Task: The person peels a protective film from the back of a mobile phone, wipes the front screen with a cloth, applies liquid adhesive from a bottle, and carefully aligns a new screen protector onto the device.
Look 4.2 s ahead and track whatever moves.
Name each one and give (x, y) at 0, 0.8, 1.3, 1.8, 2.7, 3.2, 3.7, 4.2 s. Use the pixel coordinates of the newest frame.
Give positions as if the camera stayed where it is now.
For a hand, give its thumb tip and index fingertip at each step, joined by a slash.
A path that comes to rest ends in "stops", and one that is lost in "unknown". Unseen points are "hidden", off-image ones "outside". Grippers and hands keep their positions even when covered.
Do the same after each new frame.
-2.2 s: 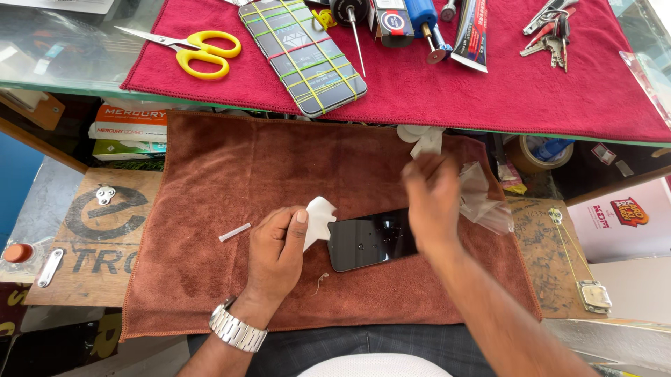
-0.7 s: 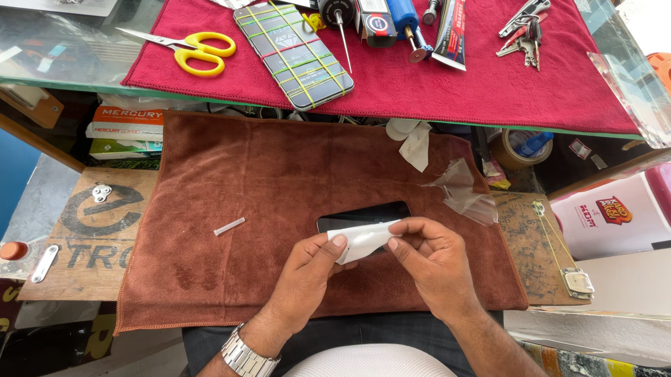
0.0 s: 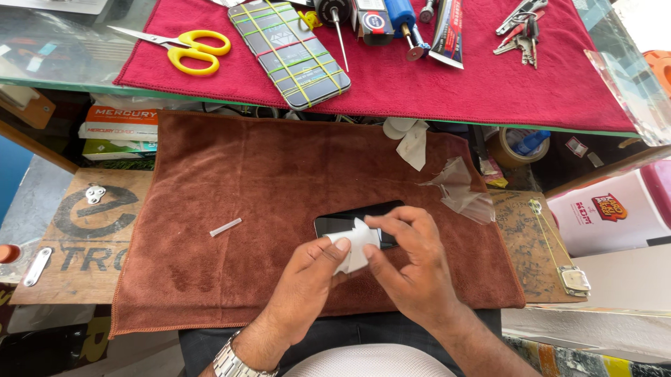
white cleaning cloth: (355, 247) (342, 242) (333, 234) (386, 264) (360, 280) (356, 282) (378, 250) (398, 223)
left hand: (342, 238)/(369, 247) (314, 224)/(345, 228) (304, 220)/(332, 219) (363, 272)/(377, 294) (343, 279)/(362, 277) (315, 277)/(335, 286) (336, 273)/(315, 205) (344, 272)/(321, 215)
right hand: (367, 249)/(369, 229) (380, 271)/(382, 256) (382, 269)/(387, 270) (433, 254)/(396, 246) (392, 275)/(382, 266) (400, 284)/(388, 281) (426, 200)/(413, 191) (383, 253)/(394, 203)

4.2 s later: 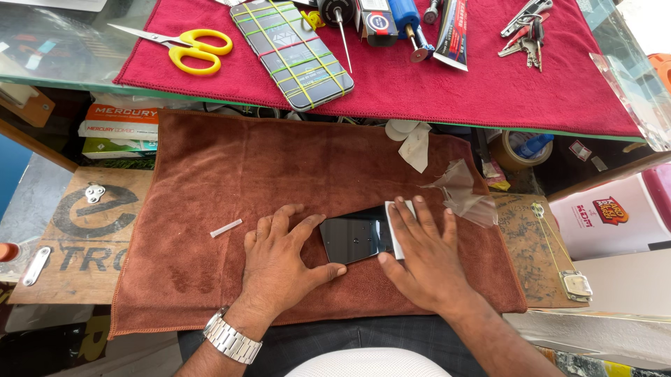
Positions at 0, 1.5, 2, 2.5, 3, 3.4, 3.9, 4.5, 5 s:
white cleaning cloth: (398, 225) (335, 233) (342, 241) (329, 223) (401, 205) (346, 210) (333, 224) (406, 207) (335, 217)
left hand: (344, 275)/(320, 216) (300, 223)/(300, 214) (300, 223)/(300, 217) (306, 227)/(306, 220) (335, 268)/(318, 214) (315, 243)/(313, 217) (313, 238)/(310, 219) (314, 240)/(315, 222) (306, 232)/(309, 218)
right hand: (383, 255)/(396, 204) (337, 290)/(332, 226) (340, 311)/(334, 242) (310, 287)/(322, 217) (382, 244)/(401, 195) (327, 273)/(342, 209) (321, 296)/(331, 228) (388, 253)/(408, 198) (317, 289)/(331, 214)

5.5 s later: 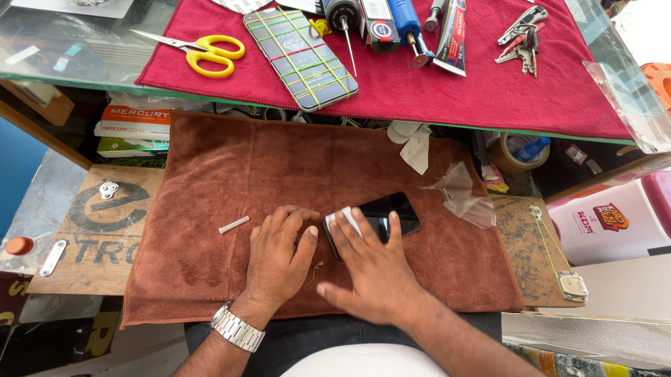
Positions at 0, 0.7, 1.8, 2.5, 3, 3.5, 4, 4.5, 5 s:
white cleaning cloth: (342, 223) (355, 215) (333, 226) (403, 211) (330, 217) (406, 212) (345, 222) (345, 213) (396, 195)
left hand: (310, 231)/(314, 218) (310, 230)/(313, 220) (310, 230)/(313, 216) (317, 236)/(317, 221) (315, 230)/(314, 211) (317, 233)/(314, 215) (309, 103)/(310, 88) unknown
right hand: (321, 289)/(336, 223) (344, 275)/(347, 213) (312, 297)/(331, 228) (379, 243)/(404, 192) (312, 286)/(331, 215) (374, 243)/(402, 188) (328, 283)/(346, 211) (329, 279)/(350, 206) (364, 242)/(394, 186)

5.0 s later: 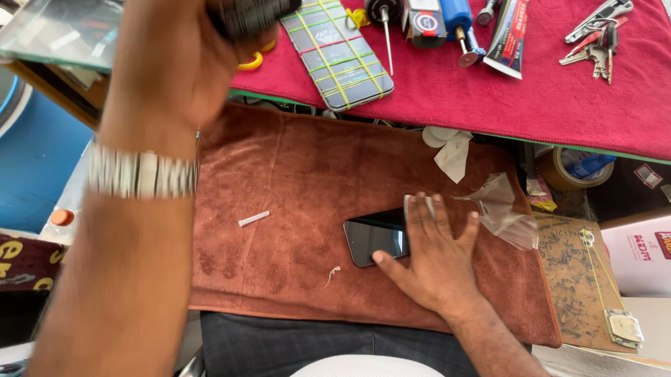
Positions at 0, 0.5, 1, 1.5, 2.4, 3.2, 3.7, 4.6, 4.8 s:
white cleaning cloth: (415, 209) (356, 221) (373, 215) (413, 218) (417, 222) (412, 217) (398, 217) (359, 220) (344, 232)
clear glass screen protector: (252, 13) (290, 202) (278, 180) (278, 186) stops
black Mobi Guard backing film: (252, 13) (286, 200) (274, 179) (274, 185) stops
left hand: outside (295, 235)/(314, 202) (245, 178)/(303, 165) (247, 190)/(302, 170) stops
right hand: (376, 256)/(414, 199) (334, 277)/(356, 213) (341, 269)/(372, 207) (384, 240)/(418, 192) (388, 249)/(423, 199) (376, 235)/(418, 192) (371, 244)/(399, 196) (330, 271)/(356, 211) (321, 284)/(342, 220)

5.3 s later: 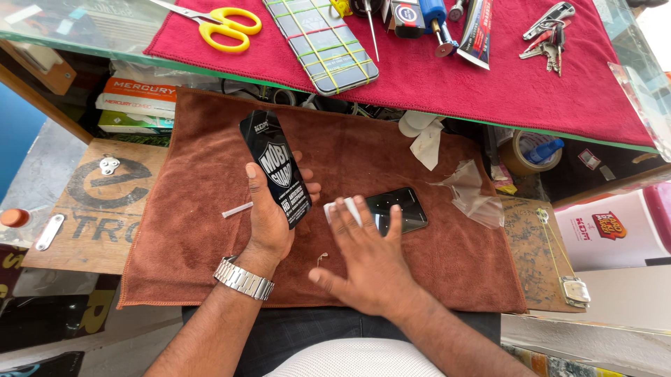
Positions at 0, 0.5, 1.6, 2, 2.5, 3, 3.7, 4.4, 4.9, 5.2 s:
white cleaning cloth: (341, 214) (400, 202) (361, 229) (380, 227) (366, 226) (352, 211) (402, 196) (341, 228) (366, 259) (366, 259)
clear glass screen protector: (277, 170) (279, 170) (293, 204) (293, 204) (293, 204) (297, 206) (293, 209) (254, 189) (346, 230) (358, 226)
black Mobi Guard backing film: (276, 168) (278, 168) (296, 200) (296, 200) (296, 200) (298, 204) (293, 207) (252, 187) (344, 228) (355, 225)
left hand: (244, 170)/(298, 156) (251, 168)/(302, 156) (361, 258)/(346, 190) (384, 253)/(368, 190) (385, 231)/(354, 171) (303, 195)/(278, 166) (313, 192)/(279, 143) (195, 163)/(212, 145) (285, 185)/(313, 185) (301, 194)/(317, 207)
right hand: (316, 270)/(340, 206) (371, 229)/(400, 180) (385, 240)/(398, 186) (417, 220)/(435, 184) (415, 219)/(428, 183) (329, 267)/(343, 204) (371, 235)/(396, 187) (321, 259)/(335, 201) (363, 270)/(371, 225) (379, 262)/(384, 209)

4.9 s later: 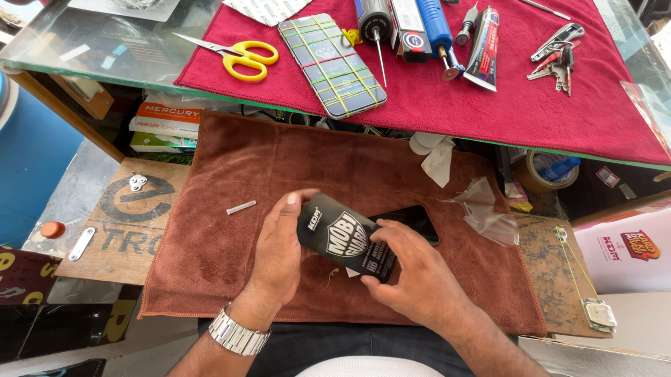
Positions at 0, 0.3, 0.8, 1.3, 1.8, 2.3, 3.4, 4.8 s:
white cleaning cloth: (353, 270) (353, 270) (353, 270) (353, 270) (353, 270) (353, 270) (348, 235) (451, 220)
clear glass screen protector: (349, 240) (361, 237) (356, 235) (346, 216) (328, 202) (314, 179) (279, 193) (395, 228)
black Mobi Guard backing film: (347, 239) (358, 236) (354, 234) (336, 225) (310, 197) (290, 183) stops
left hand: (292, 198)/(319, 199) (308, 206)/(323, 219) (308, 204)/(331, 209) (304, 190)/(315, 204) (268, 154)/(260, 160) (268, 159)/(246, 126) (290, 228)/(239, 151) (382, 267)/(359, 182)
right hand: (368, 280)/(375, 236) (383, 273)/(386, 221) (380, 275)/(387, 211) (357, 275)/(371, 198) (346, 253)/(348, 189) (353, 215)/(351, 159) (328, 280)/(341, 223) (432, 252)/(445, 211)

